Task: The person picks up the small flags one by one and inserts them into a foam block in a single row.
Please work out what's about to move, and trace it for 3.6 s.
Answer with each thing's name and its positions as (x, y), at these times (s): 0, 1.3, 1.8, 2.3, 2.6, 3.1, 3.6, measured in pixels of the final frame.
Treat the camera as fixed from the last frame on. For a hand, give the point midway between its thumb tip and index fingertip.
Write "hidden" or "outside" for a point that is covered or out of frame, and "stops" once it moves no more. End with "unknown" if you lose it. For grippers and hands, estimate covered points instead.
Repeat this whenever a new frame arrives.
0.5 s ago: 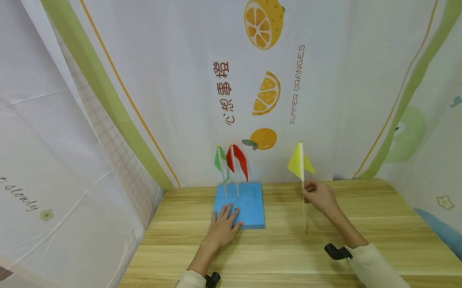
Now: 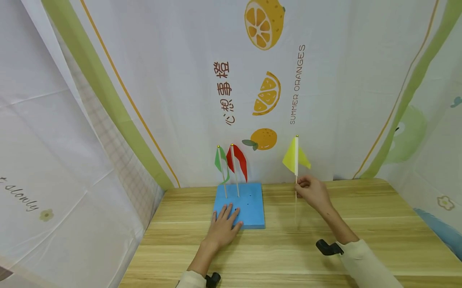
small yellow flag: (297, 162) (285, 151) (280, 149) (274, 147) (270, 146) (264, 147) hidden
right hand: (293, 185) (280, 176) (274, 173) (269, 171) (265, 170) (259, 170) unknown

